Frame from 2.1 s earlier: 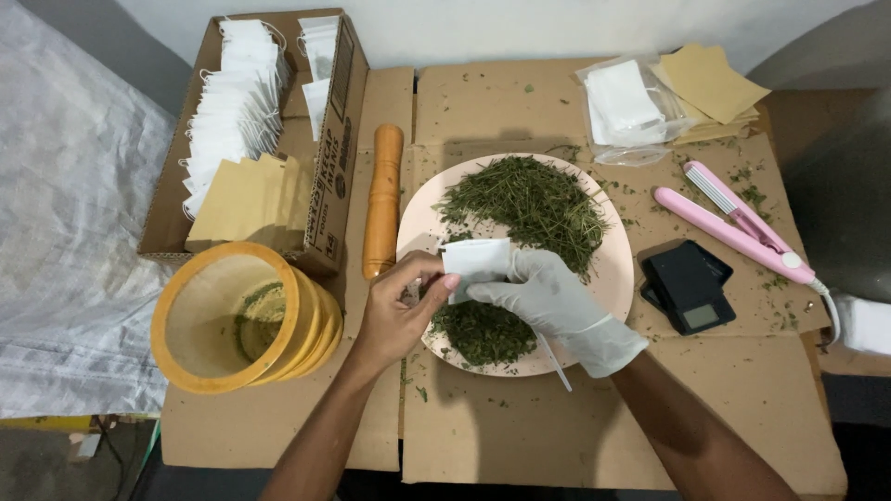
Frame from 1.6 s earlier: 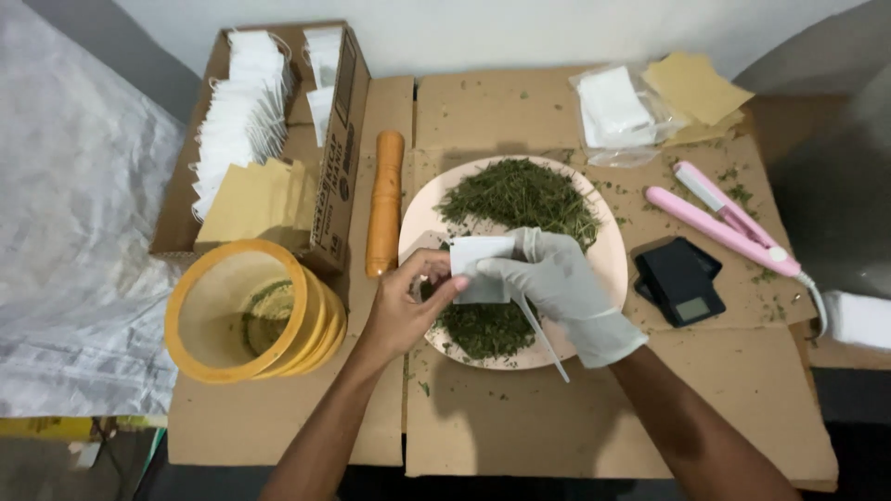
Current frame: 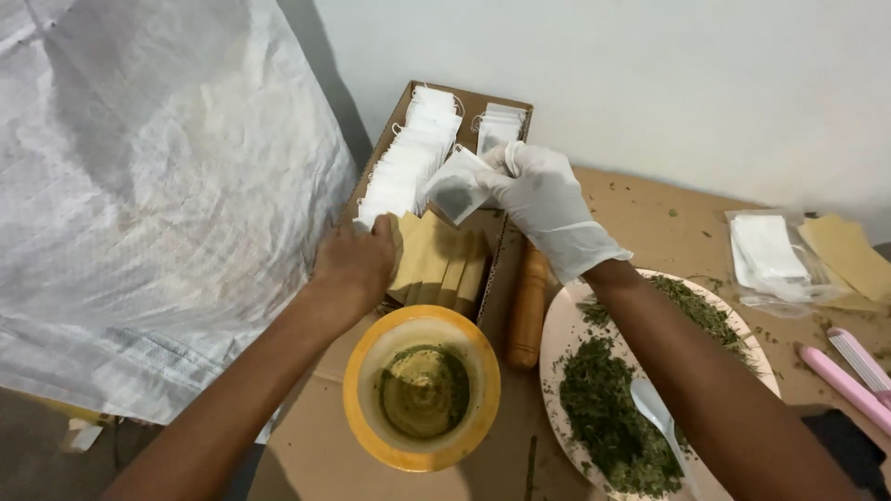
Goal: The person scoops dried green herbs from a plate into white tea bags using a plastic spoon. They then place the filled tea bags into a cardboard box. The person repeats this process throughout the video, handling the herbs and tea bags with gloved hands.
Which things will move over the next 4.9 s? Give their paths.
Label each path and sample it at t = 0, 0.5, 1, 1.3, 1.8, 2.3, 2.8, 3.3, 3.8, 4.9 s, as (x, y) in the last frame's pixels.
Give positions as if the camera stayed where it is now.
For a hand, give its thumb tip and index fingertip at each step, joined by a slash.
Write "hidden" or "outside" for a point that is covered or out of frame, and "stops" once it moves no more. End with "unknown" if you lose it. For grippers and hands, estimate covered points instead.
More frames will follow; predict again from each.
filled white tea bag: (458, 186) (426, 160) (421, 231) (413, 256) hidden hidden hidden hidden hidden hidden
stack of brown paper sachets: (436, 260) (452, 270) (434, 281) (434, 281) (434, 281) (434, 281) (434, 281) (434, 281) (434, 281) (455, 261)
left hand: (368, 279)/(372, 248) (424, 271)/(432, 275) (371, 227)/(377, 211) (370, 230)/(363, 231) (376, 199)/(372, 205) (375, 276)/(394, 176) (373, 259)/(380, 194) (370, 254)/(375, 188) (366, 258)/(370, 185) (461, 280)/(434, 260)
right hand: (483, 166)/(483, 167) (444, 161)/(459, 157) (426, 207)/(428, 201) (414, 232)/(411, 214) (397, 231)/(406, 224) (399, 237)/(410, 230) (415, 262)/(425, 236) (406, 234)/(428, 231) (402, 226)/(416, 224) (457, 238)/(475, 231)

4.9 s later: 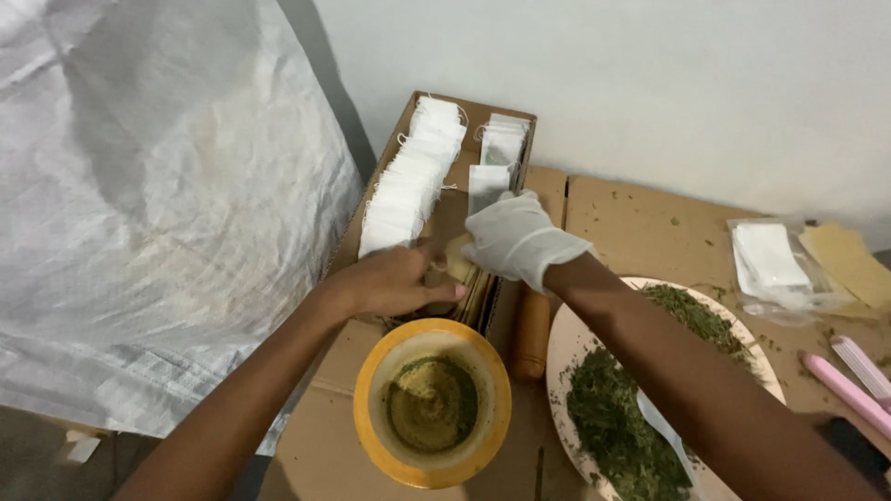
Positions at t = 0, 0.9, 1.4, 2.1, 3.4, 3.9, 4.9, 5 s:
white drawstring tea bag: hidden hidden hidden hidden hidden (792, 289) (741, 357) (712, 366)
stack of brown paper sachets: (466, 277) (480, 291) (515, 294) stops
clear plastic pack of empty tea bags: (774, 266) (774, 266) (774, 266) (737, 250) (750, 259) (771, 259) (783, 277) (783, 277)
left hand: (473, 296)/(443, 275) (472, 256)/(454, 242) (661, 337)/(658, 306) (762, 295)/(748, 291) (785, 277)/(773, 281) (806, 315)/(828, 268) (803, 383)/(765, 361) (754, 390)/(728, 362)
right hand: (464, 252)/(482, 245) (490, 240)/(499, 209) (723, 350)/(729, 322) (797, 330)/(819, 297) (733, 321)/(768, 291) (787, 298)/(785, 282) (753, 358)/(750, 347) (730, 364)/(723, 348)

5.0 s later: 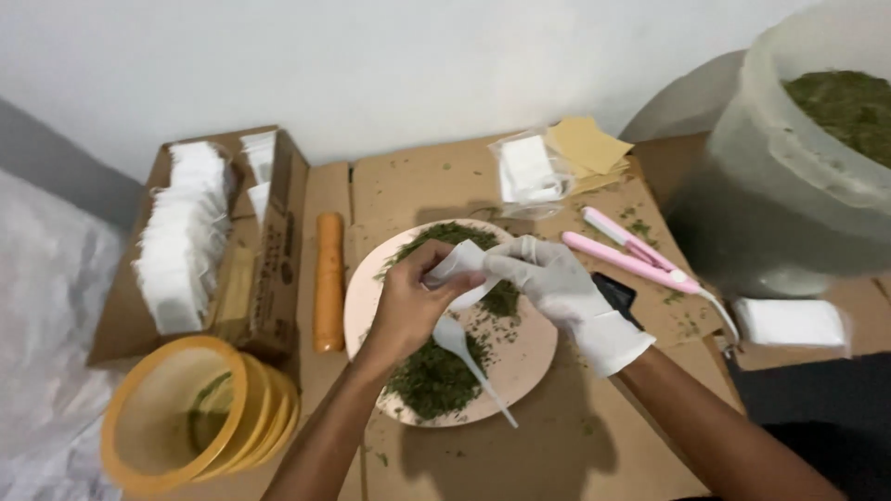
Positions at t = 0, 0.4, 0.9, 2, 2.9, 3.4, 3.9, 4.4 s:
white drawstring tea bag: (464, 270) (430, 311) (437, 318) (426, 321) (438, 313) (438, 314) (443, 320) (452, 329)
left hand: (484, 276)/(468, 261) (440, 315)/(428, 300) (430, 307)/(434, 311) (419, 306)/(431, 286) (428, 309)/(438, 303) (426, 309)/(434, 298) (436, 317)/(444, 312) (445, 321)/(455, 313)
right hand: (482, 262)/(482, 251) (450, 297)/(443, 282) (459, 309)/(454, 297) (433, 344)/(423, 317) (435, 333)/(428, 312) (447, 331)/(440, 319) (441, 334)/(429, 315) (451, 352)/(440, 333)

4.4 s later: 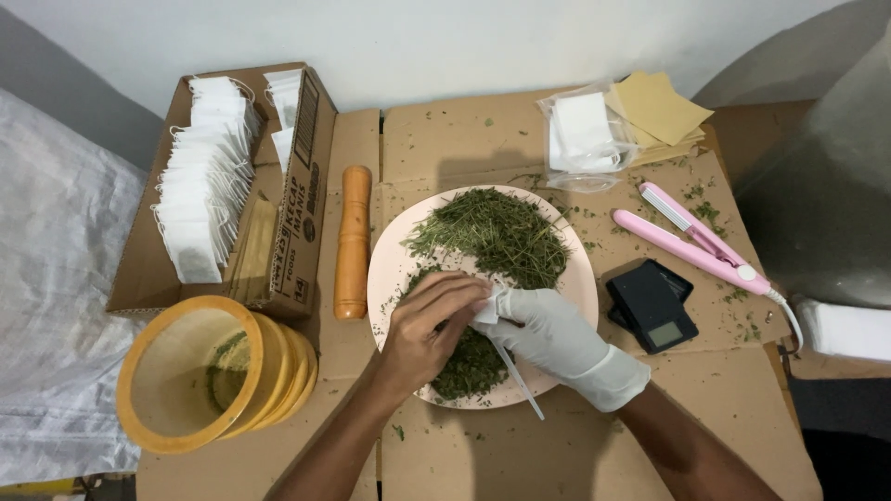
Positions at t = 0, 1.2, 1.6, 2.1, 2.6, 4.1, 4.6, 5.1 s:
white drawstring tea bag: (483, 308) (482, 311) (483, 316) (481, 319) (451, 291) (424, 270) (432, 276) (445, 285)
white plastic spoon: (510, 366) (510, 366) (510, 366) (510, 366) (510, 366) (534, 280) (556, 269) (520, 299)
left hand: (479, 301)/(491, 295) (472, 297)/(481, 298) (474, 296)/(484, 286) (508, 342)/(505, 289) (469, 306)/(461, 268) (446, 282)/(434, 242) (453, 290)/(440, 247) (467, 307)/(449, 252)
right hand: (479, 329)/(468, 308) (473, 333)/(463, 309) (464, 329)/(453, 314) (478, 334)/(472, 332) (505, 304)/(497, 274) (567, 247)/(530, 266) (566, 238)/(555, 254) (527, 269)/(523, 286)

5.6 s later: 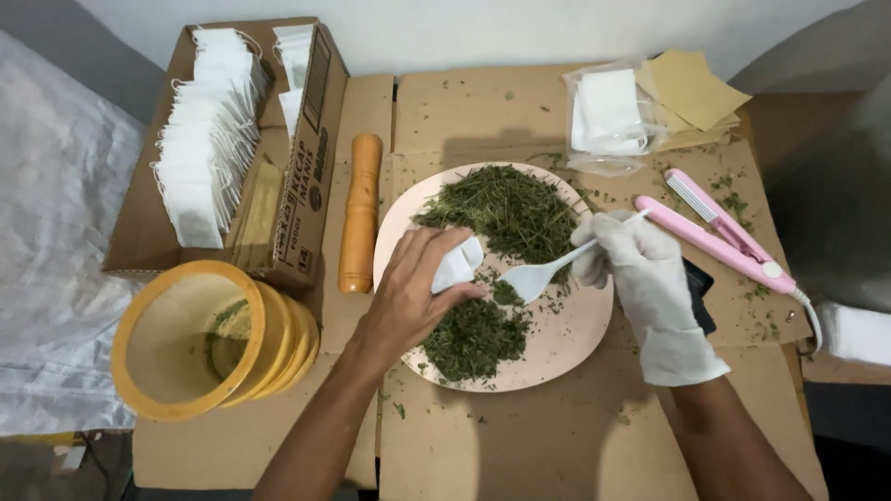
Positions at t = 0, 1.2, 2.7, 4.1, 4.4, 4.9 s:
white plastic spoon: (564, 260) (503, 248) (524, 237) (574, 282) (581, 269) (586, 281)
right hand: (599, 216)/(580, 239) (515, 228)/(514, 229) (561, 193)/(542, 210) (579, 245)/(576, 278) (589, 236)/(585, 263) (604, 236)/(597, 267)

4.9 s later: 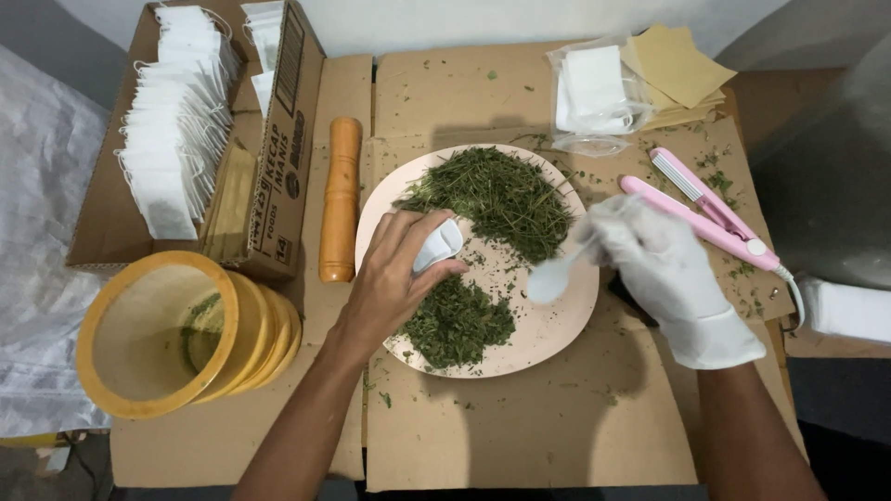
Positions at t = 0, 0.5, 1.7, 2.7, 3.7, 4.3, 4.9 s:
white plastic spoon: (569, 260) (533, 271) (480, 238) (521, 267) (535, 214) (487, 245) (528, 291)
left hand: (461, 267)/(450, 218) (465, 271)/(457, 221) (479, 286)/(458, 223) (471, 281)/(452, 217) (478, 290)/(463, 227) (472, 279)/(458, 223) (472, 276)/(456, 222)
right hand: (590, 217)/(583, 249) (553, 231)/(537, 255) (498, 222)/(480, 227) (538, 225)/(529, 256) (568, 173)/(543, 193) (518, 249)/(510, 245) (543, 243)/(535, 273)

